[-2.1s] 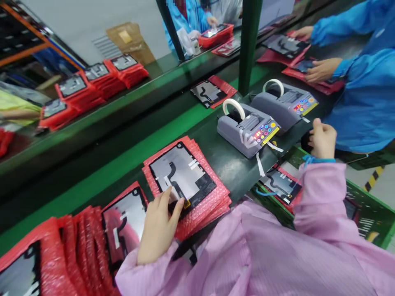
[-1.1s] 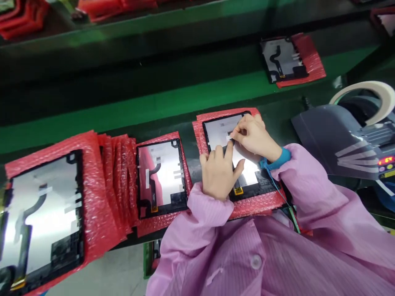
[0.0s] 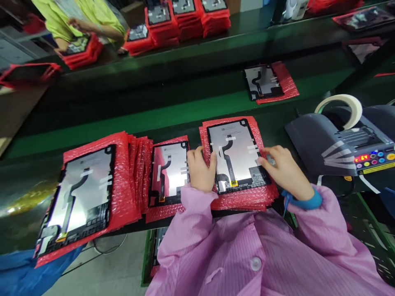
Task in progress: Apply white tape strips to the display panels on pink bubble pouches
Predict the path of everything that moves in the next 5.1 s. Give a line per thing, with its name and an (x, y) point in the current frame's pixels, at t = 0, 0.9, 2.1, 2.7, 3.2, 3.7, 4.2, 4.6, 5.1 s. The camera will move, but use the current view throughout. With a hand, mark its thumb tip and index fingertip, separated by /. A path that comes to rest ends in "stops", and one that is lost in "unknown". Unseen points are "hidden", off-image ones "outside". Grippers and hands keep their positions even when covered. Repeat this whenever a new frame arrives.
display panel on pink bubble pouch: (264, 81) (264, 81) hidden (220, 81) (228, 163) (232, 166) (235, 164) stops
long white tape strip: hidden hidden hidden hidden (393, 199) (393, 199) (375, 187) (387, 191) (216, 162)
left hand: (214, 153)/(209, 149) (202, 165)/(204, 166) (168, 179)/(165, 173) (180, 156)/(187, 152) (213, 166)/(209, 158) (210, 163)/(203, 154) (223, 181)/(208, 163) (217, 183)/(209, 166) (216, 183)/(212, 167)
right hand: (259, 157)/(259, 153) (256, 176)/(255, 159) unknown

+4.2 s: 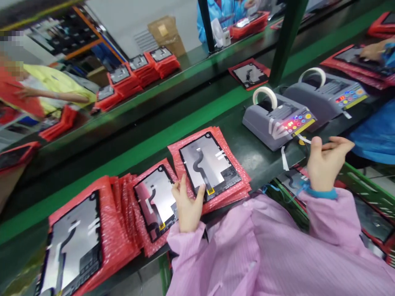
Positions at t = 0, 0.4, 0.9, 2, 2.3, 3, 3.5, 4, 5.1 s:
long white tape strip: (305, 140) (282, 138) (187, 170) hidden hidden (191, 164) (191, 167) (190, 170) (194, 174)
short white tape strip: (347, 114) hidden hidden hidden (350, 114) (201, 150) (202, 152) (198, 154) (196, 156)
left hand: (200, 183)/(185, 174) (195, 187)/(185, 176) (194, 187)/(187, 175) (207, 178)/(198, 170) (206, 176)/(198, 165) (207, 167)/(199, 156) (206, 166)/(201, 155) (181, 176)/(188, 178) (156, 175)/(157, 173)
right hand: (307, 140)/(317, 138) (287, 138)/(288, 142) (189, 166)/(191, 165) unknown

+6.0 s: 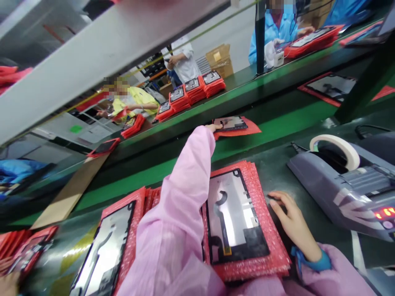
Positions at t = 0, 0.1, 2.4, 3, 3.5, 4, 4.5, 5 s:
display panel on pink bubble pouch: (231, 124) (224, 126) (233, 213) stops
long white tape strip: hidden hidden hidden (206, 211) (209, 211) (214, 204) stops

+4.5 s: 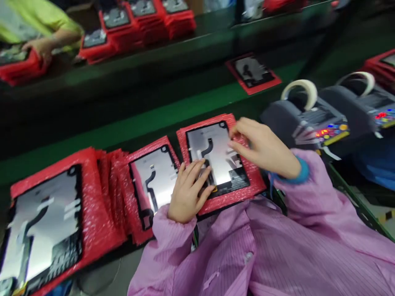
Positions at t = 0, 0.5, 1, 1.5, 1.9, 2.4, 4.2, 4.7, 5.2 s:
display panel on pink bubble pouch: (252, 72) (252, 72) (252, 72) (252, 72) (252, 72) (252, 72) hidden (201, 88) (195, 73)
short white tape strip: (378, 135) outside (209, 141) (207, 141) (207, 142) (209, 142) hidden hidden (207, 138)
left hand: (212, 185)/(212, 170) (215, 185)/(219, 163) (221, 169)/(213, 153) (227, 164)/(215, 148) (235, 167)/(215, 149) (191, 162)/(188, 156) unknown
right hand: (229, 142)/(232, 141) outside (216, 138)/(218, 142) (214, 139)/(213, 144) (211, 140)/(215, 143) (238, 150)/(238, 151) (248, 140)/(246, 140) (250, 139)/(246, 140) (255, 133)/(252, 134)

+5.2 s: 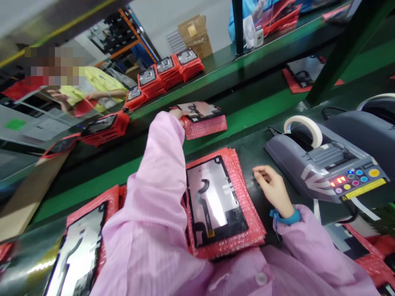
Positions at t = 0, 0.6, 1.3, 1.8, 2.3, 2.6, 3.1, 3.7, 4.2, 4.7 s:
display panel on pink bubble pouch: (199, 112) (215, 214) (212, 201) stops
long white tape strip: (365, 209) (365, 209) (357, 206) (186, 222) (196, 203) (199, 196) hidden hidden hidden hidden
short white tape strip: hidden hidden hidden hidden hidden hidden hidden outside outside (207, 182)
left hand: (193, 103)/(196, 102) (190, 221)/(186, 217) (208, 232)/(206, 216) (217, 233)/(205, 213) (215, 232)/(204, 212) (214, 233)/(204, 217) (214, 219)/(202, 196) (214, 216)/(202, 193) (214, 214)/(204, 194) (215, 206)/(206, 187)
right hand: (254, 172)/(253, 172) (240, 228)/(248, 224) (372, 213)/(361, 216) (178, 218)/(197, 204) (192, 202)/(198, 198) (189, 185)/(193, 173) (319, 271)/(313, 260) outside outside (205, 179)/(209, 183)

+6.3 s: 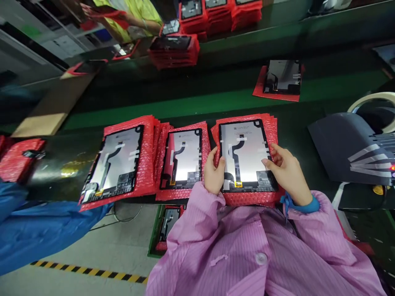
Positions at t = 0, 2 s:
display panel on pink bubble pouch: (283, 77) (252, 73)
left hand: (222, 156)/(218, 148) (182, 161)/(173, 152)
right hand: (263, 159)/(265, 145) (254, 71)/(258, 70)

